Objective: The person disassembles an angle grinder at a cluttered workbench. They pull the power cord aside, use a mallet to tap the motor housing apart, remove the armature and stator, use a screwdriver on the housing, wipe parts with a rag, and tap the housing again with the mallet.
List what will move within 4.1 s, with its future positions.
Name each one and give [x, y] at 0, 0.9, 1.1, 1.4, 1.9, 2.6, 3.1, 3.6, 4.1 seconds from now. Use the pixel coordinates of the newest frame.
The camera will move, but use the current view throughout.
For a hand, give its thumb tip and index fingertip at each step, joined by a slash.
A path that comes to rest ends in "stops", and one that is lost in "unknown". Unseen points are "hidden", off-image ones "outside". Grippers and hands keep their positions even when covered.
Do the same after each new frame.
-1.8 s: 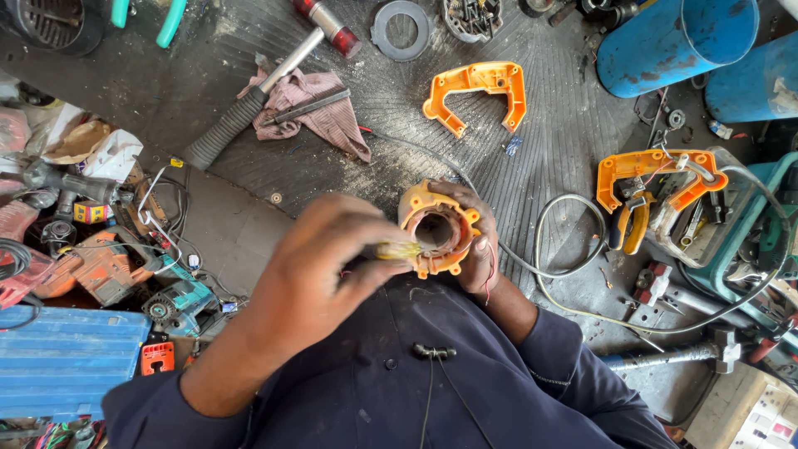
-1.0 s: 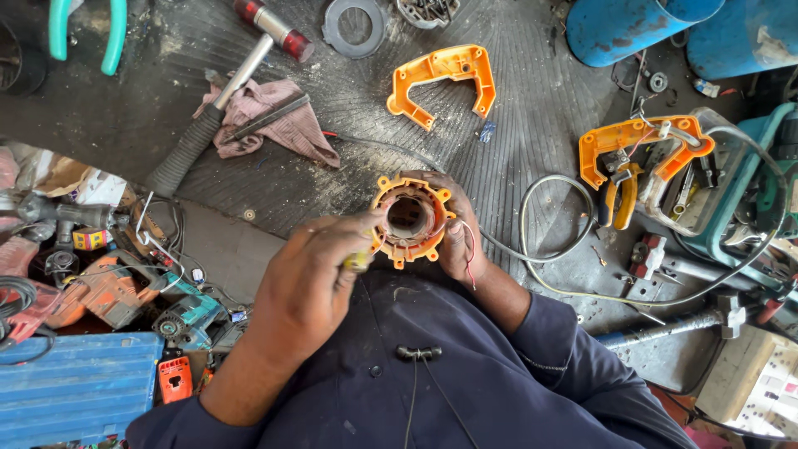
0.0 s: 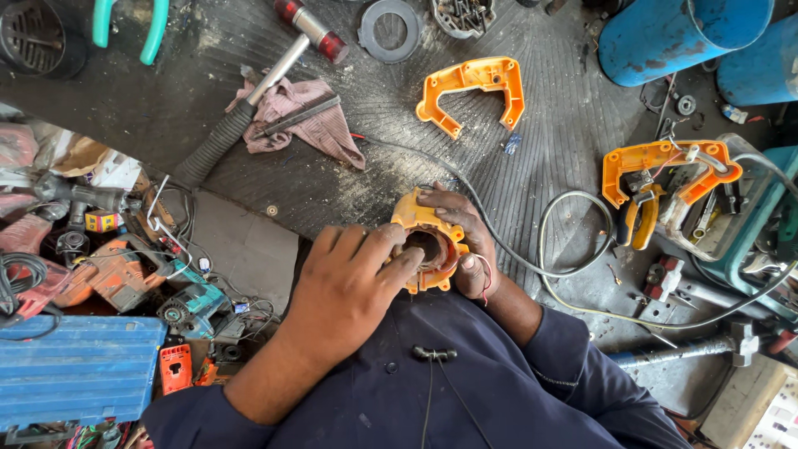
orange motor housing: [428, 242] [430, 240] [429, 239] [427, 223] [399, 344] outside outside outside outside
small yellow screwdriver: [397, 251] [362, 242] [352, 239] [333, 229] hidden hidden hidden hidden outside
left hand: [396, 278]/[414, 248] [400, 261]/[408, 236] [342, 250]/[335, 229] [356, 232]/[344, 185] [387, 315]/[337, 269] outside outside outside outside
right hand: [463, 258]/[436, 214] [467, 252]/[438, 212] [470, 249]/[439, 208] [479, 213]/[434, 176] [526, 352]/[411, 279] outside outside outside outside/[277, 397]

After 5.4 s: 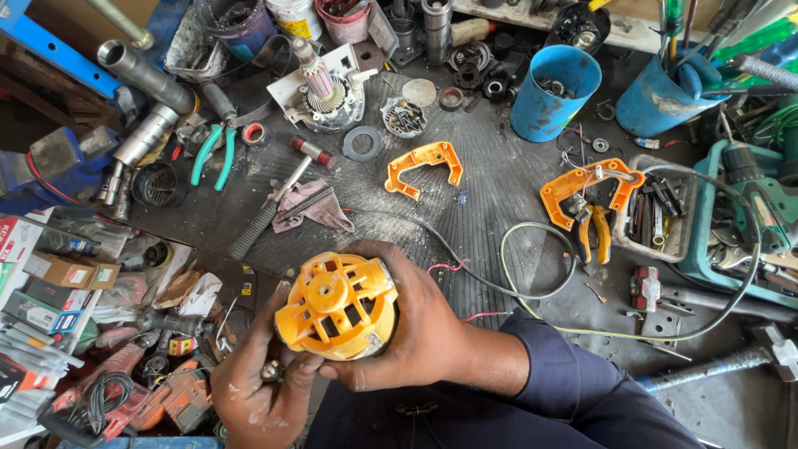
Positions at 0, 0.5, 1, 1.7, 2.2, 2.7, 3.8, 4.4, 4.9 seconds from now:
orange motor housing: [339, 307] [339, 288] [350, 293] [339, 282] [335, 278] [331, 271] [332, 312] [336, 338] [336, 318]
small yellow screwdriver: [271, 370] [233, 390] hidden hidden hidden hidden hidden hidden [247, 389]
left hand: [315, 348]/[277, 294] [138, 347]/[117, 285] [337, 359]/[321, 338] [360, 376]/[367, 349] [373, 381]/[401, 350] [356, 353]/[400, 304] [322, 368]/[306, 349] [292, 363]/[345, 323] [270, 402]/[229, 369]
right hand: [333, 375]/[348, 251] [331, 351]/[350, 239] [338, 364]/[344, 249] [333, 362]/[340, 248] [336, 352]/[341, 252] [331, 369]/[320, 283] [322, 383]/[323, 266] [320, 387]/[315, 275] [342, 384]/[332, 265]

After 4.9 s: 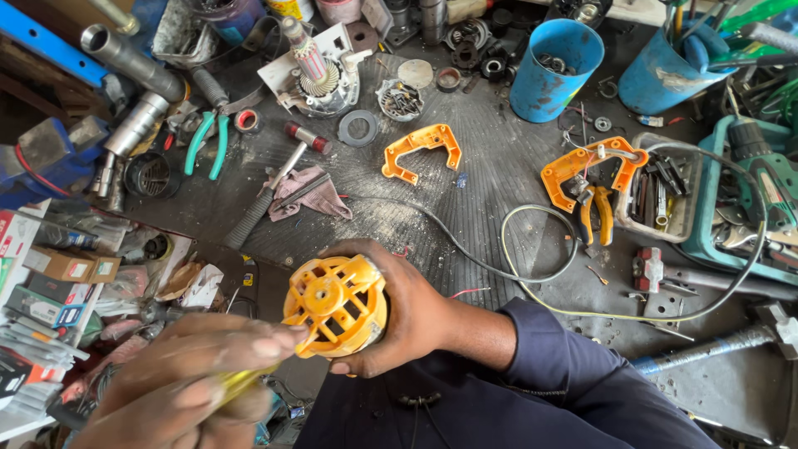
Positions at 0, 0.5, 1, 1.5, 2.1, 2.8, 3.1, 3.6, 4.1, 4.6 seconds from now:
orange motor housing: [335, 306] [329, 297] [338, 299] [337, 309] [385, 240] [397, 231] [397, 231] [397, 224] [392, 234] [383, 238]
small yellow screwdriver: [243, 379] [271, 368] [294, 359] [141, 395] [337, 273] [332, 249] [330, 239] [327, 225] stops
left hand: [269, 392]/[224, 360] [322, 378]/[304, 362] [321, 348]/[308, 357] [161, 384]/[70, 398] [348, 277]/[357, 232] [323, 233]/[330, 190] [339, 240]/[337, 198] [385, 279]/[367, 202] [396, 268]/[361, 188] [383, 284]/[373, 206]
right hand: [343, 371]/[329, 252] [334, 359]/[322, 248] [338, 334]/[325, 252] [353, 343]/[329, 253] [412, 221]/[361, 251] [424, 269]/[434, 252] [417, 269]/[427, 243] [402, 302]/[405, 263] [398, 310]/[386, 274] [382, 323]/[377, 302]

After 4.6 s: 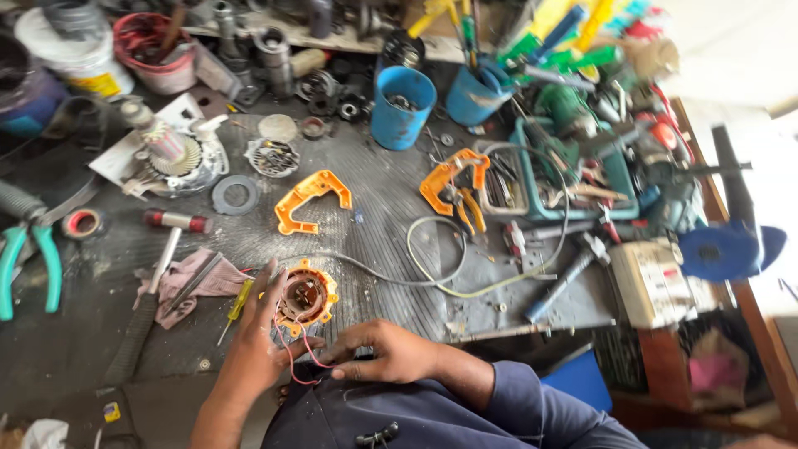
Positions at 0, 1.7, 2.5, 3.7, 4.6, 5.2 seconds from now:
left hand: [319, 341]/[285, 271] [312, 316]/[264, 266] [224, 340]/[217, 319] [340, 319]/[285, 269] stops
right hand: [339, 379]/[324, 361] outside [375, 282]/[369, 278] [371, 322]/[362, 316] [538, 9]/[548, 11] [521, 54]/[524, 53]

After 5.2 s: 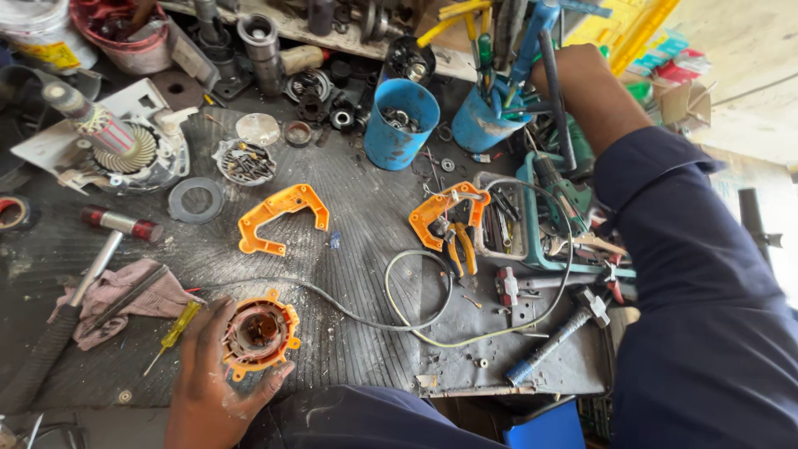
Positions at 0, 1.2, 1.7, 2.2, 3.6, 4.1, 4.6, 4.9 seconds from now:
orange motor housing: [259, 332] [260, 333] [261, 333] [265, 324] [280, 335] [291, 316] stops
large screwdriver with black wrapped handle: hidden hidden hidden hidden [222, 304] [289, 337] [261, 325] [226, 368]
left hand: [286, 368]/[227, 303] [287, 368]/[229, 302] [286, 368]/[230, 303] [287, 364]/[230, 296] [273, 334]/[273, 308] [308, 367]/[264, 276] [303, 357]/[256, 281] [304, 358]/[258, 282]
right hand: [539, 87]/[543, 85] [538, 45]/[537, 24] unknown

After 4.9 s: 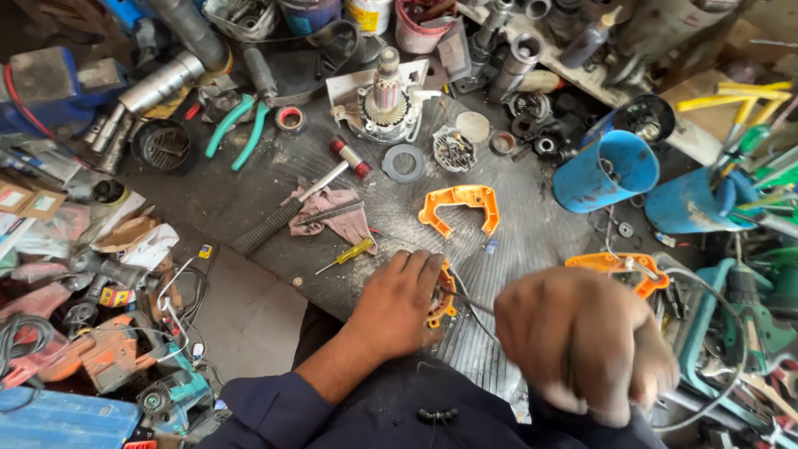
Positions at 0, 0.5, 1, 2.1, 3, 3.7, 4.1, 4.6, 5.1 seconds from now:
orange motor housing: [441, 294] [440, 295] [437, 299] [437, 300] [437, 298] [431, 311] [428, 310] [435, 314] [444, 318]
large screwdriver with black wrapped handle: [524, 327] [557, 277] [586, 294] [563, 322] [563, 314] [519, 333] [557, 354] [514, 337] [525, 305]
left hand: [440, 336]/[438, 257] [435, 330]/[438, 256] [436, 340]/[444, 262] [432, 337]/[443, 265] [430, 334]/[441, 260] [429, 339]/[433, 266] [428, 340]/[438, 262] [443, 335]/[457, 287] [459, 306]/[449, 289]
right hand: [635, 307]/[565, 323] [623, 293]/[565, 307] [561, 254]/[565, 233] [647, 334]/[538, 271] [658, 384]/[550, 259] [558, 394]/[526, 286] [578, 320]/[544, 304] [644, 330]/[488, 289] [492, 364]/[501, 278]

